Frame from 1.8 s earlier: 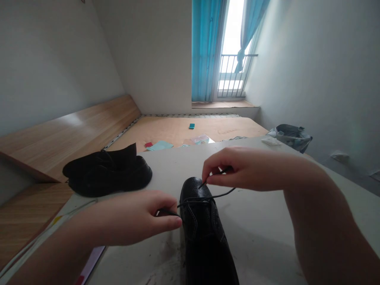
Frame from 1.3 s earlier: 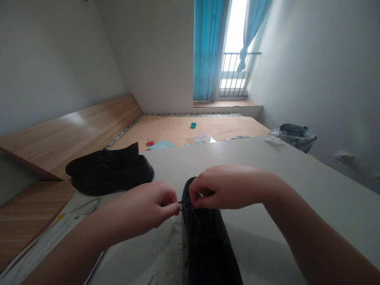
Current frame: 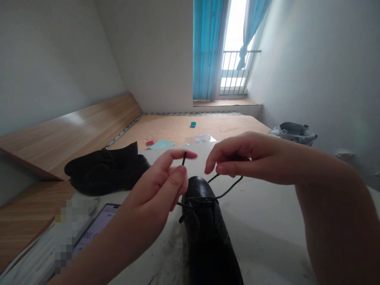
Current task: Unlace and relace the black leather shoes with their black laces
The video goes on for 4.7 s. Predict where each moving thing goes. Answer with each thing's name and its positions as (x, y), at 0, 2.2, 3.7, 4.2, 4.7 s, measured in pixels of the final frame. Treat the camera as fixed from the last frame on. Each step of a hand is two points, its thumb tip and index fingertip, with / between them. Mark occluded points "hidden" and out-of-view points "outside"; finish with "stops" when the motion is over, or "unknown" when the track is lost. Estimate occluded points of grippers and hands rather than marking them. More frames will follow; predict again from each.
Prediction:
right hand: (214, 171)/(205, 177) (180, 162)/(177, 174) (210, 212)/(232, 227) (203, 210)/(227, 223) (194, 206)/(224, 229)

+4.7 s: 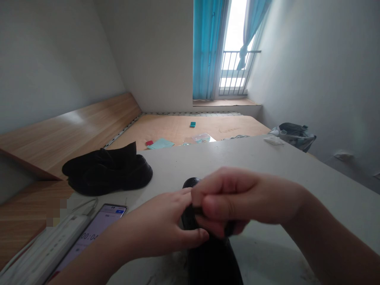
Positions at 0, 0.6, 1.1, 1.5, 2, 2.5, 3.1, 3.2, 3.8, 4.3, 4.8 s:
black shoelace: (198, 211) (208, 181) (207, 194) (202, 203) (202, 206) (200, 206) (200, 206) (201, 207) (200, 205) (202, 203) (208, 204)
right hand: (190, 209)/(220, 233) (199, 147)/(207, 169) (231, 122)/(232, 135) (232, 199)/(240, 205) (229, 218)/(233, 225) (232, 227)/(228, 227) (222, 222)/(226, 218) (223, 222)/(228, 220) (220, 232)/(212, 225) (220, 227)/(214, 233) (214, 200)/(219, 208)

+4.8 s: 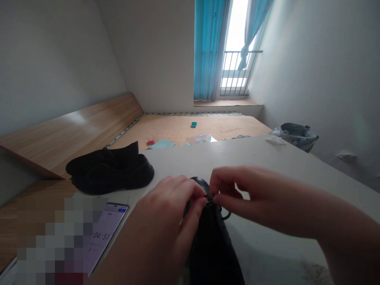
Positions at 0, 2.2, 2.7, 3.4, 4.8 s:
black shoelace: (211, 203) (232, 156) (215, 174) (207, 169) (196, 188)
left hand: (199, 198)/(203, 207) (204, 199)/(214, 210) (217, 206)/(226, 219) (209, 183)/(223, 203) (210, 193)/(212, 216)
right hand: (217, 199)/(221, 207) (227, 161)/(229, 208) (221, 137)/(217, 158) (221, 136)/(215, 147) (211, 199)/(201, 199)

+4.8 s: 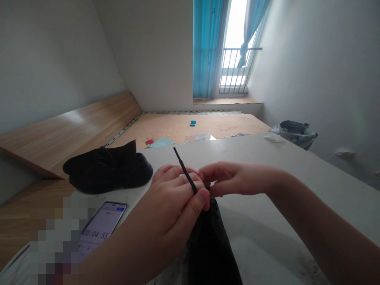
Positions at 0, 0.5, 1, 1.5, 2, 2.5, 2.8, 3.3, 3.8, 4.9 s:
black shoelace: (193, 186) (201, 187) (201, 208) (203, 207) (204, 205) (205, 205) (203, 203) (207, 201) (212, 202) (207, 206)
left hand: (207, 191)/(208, 214) (199, 192)/(199, 214) (175, 200)/(158, 218) (197, 219)/(193, 223) (194, 214)/(194, 227) (196, 208)/(184, 232) (188, 189)/(183, 205) (206, 198)/(205, 217) (210, 209)/(207, 219) (204, 209)/(198, 216)
right hand: (208, 197)/(199, 197) (211, 161)/(216, 165) (223, 198)/(224, 202) (222, 224)/(223, 213) (225, 212)/(230, 215) (222, 205)/(218, 201) (230, 198)/(225, 211) (211, 189)/(212, 202) (207, 217)/(210, 222) (220, 210)/(222, 214)

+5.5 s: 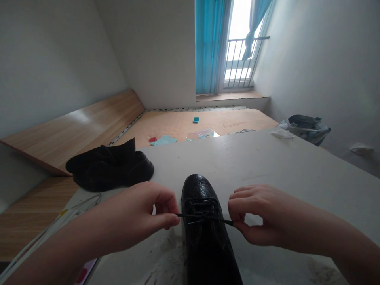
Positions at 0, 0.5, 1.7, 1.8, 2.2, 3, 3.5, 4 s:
black leather shoe: (207, 230) (207, 230) (207, 230) (207, 230) (215, 235) (213, 240) stops
black shoelace: (204, 216) (205, 218) (214, 211) (215, 211) (205, 206) (203, 212) (206, 208) (211, 211)
left hand: (181, 218)/(171, 227) (179, 216)/(167, 224) (206, 208)/(205, 213) (210, 225)/(205, 226) (196, 234)/(205, 218) (193, 225)/(197, 233) (189, 231)/(198, 219) (211, 240)/(198, 251)
right hand: (246, 227)/(248, 231) (257, 232)/(256, 237) (228, 188)/(222, 185) (223, 203)/(214, 184) (219, 239)/(209, 225) (215, 230)/(213, 231) (216, 209)/(210, 202) (217, 218)/(219, 218)

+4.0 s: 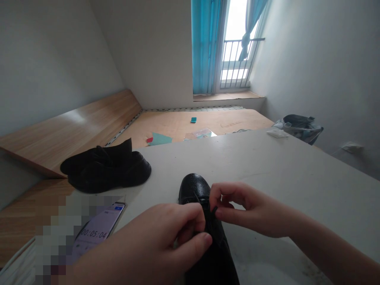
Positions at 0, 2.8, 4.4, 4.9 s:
black leather shoe: (213, 240) (377, 179) (353, 176) (353, 176)
black shoelace: (207, 209) (345, 148) stops
black leather shoe: (109, 174) hidden hidden (189, 241)
black cloth: (118, 152) (118, 152) hidden (223, 240)
right hand: (212, 215)/(214, 216) outside unknown

